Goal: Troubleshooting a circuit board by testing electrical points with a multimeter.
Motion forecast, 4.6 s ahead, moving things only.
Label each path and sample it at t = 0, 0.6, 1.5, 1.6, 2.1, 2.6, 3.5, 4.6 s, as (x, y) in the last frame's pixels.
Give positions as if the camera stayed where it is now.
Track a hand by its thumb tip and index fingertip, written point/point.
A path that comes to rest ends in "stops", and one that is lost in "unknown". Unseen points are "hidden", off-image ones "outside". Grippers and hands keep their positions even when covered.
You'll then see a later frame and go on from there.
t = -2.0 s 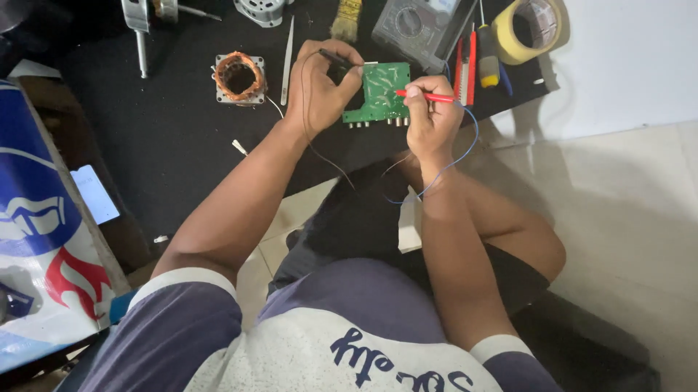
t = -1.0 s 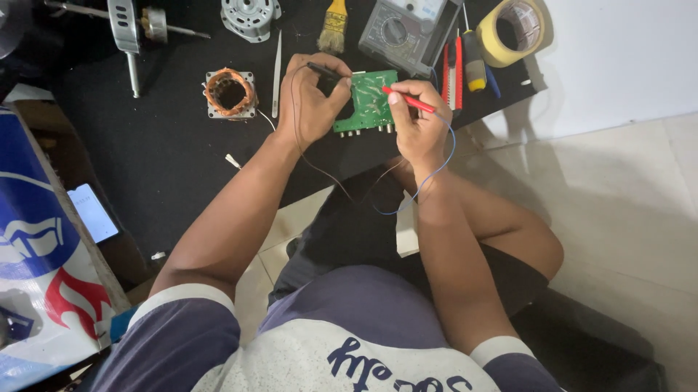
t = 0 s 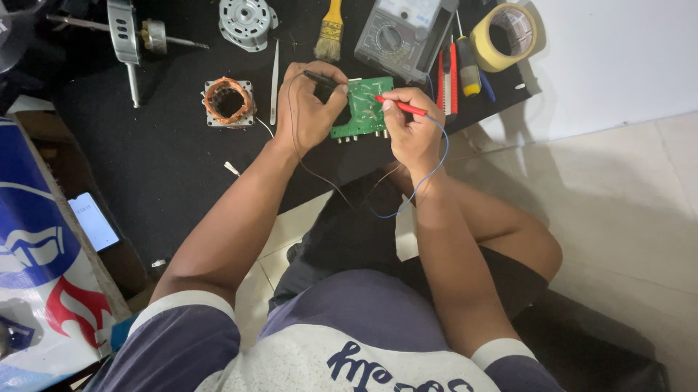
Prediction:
black multimeter probe: (321, 78) (321, 79) (320, 107) (321, 104) (321, 96) (322, 91) (318, 83) (310, 77)
left hand: (340, 93)/(342, 86) (340, 93)/(341, 86) (335, 120)/(338, 115) (336, 117)/(339, 113) (336, 109)/(335, 102) (337, 104)/(337, 98) (342, 97)/(340, 91) (332, 90)/(332, 84)
right hand: (387, 106)/(385, 99) (387, 106)/(384, 100) (399, 118)/(391, 115) (398, 117)/(390, 113) (390, 113)/(384, 107) (389, 110)/(385, 105) (383, 110)/(378, 110) (382, 103)/(381, 100)

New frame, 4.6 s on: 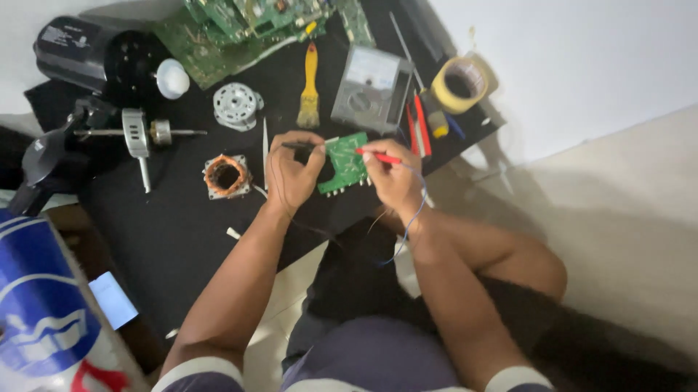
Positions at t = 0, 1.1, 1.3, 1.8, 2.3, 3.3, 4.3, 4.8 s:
red multimeter probe: (381, 157) (397, 150) (398, 150) (390, 162) stops
black multimeter probe: (301, 145) (314, 141) stops
left hand: (321, 152)/(321, 147) (336, 144)/(333, 137) (336, 145)/(334, 138) (329, 150)/(329, 146) stops
right hand: (367, 155)/(365, 153) (385, 153)/(385, 144) (385, 153)/(385, 145) (378, 163)/(379, 153) (379, 160)/(378, 152) (380, 162)/(379, 158) stops

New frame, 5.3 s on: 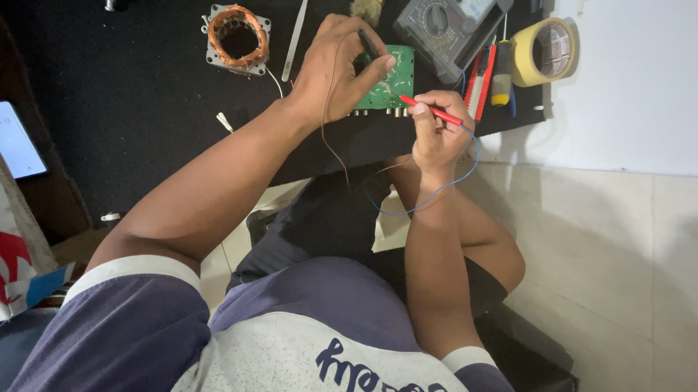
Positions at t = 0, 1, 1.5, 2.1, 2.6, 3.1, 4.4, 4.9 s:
black multimeter probe: (369, 46) (369, 46) (357, 26) (358, 26) (358, 26) (360, 24) (359, 19) (343, 11)
left hand: (387, 63)/(377, 62) (387, 64)/(378, 61) (379, 42)/(368, 52) (378, 42)/(366, 48) (378, 41)/(368, 43) (380, 40)/(368, 46) (374, 41)/(363, 39) (368, 19)/(367, 26)

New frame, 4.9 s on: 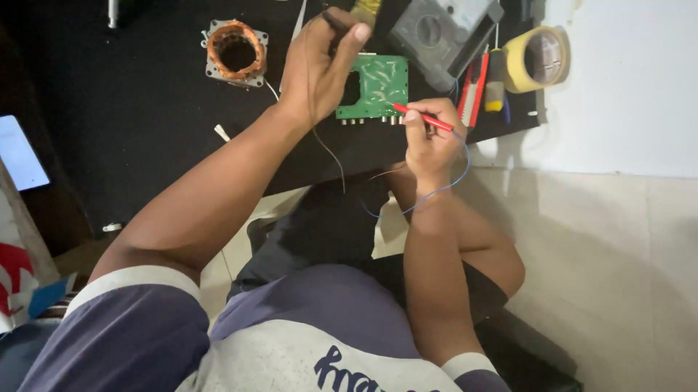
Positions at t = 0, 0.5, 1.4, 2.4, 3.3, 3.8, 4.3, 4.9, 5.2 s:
black multimeter probe: (337, 24) (341, 29) (343, 44) (357, 54) (357, 48) (363, 51) stops
left hand: (361, 31)/(361, 37) (366, 44)/(364, 32) (358, 65)/(361, 64) (379, 58)/(375, 55) (373, 48)/(371, 48) (381, 68)/(378, 62) (380, 65)/(379, 64) (376, 68)/(377, 65) (375, 70)/(378, 66)

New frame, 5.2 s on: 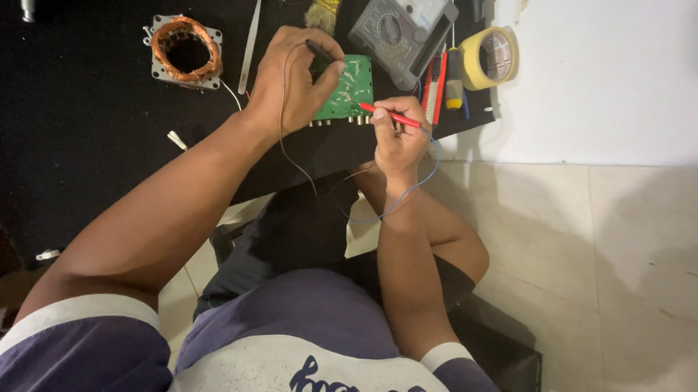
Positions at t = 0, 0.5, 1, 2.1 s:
right hand: (378, 111)/(380, 108) (377, 110)/(379, 108) (377, 109)/(379, 107) (387, 106)/(392, 96)

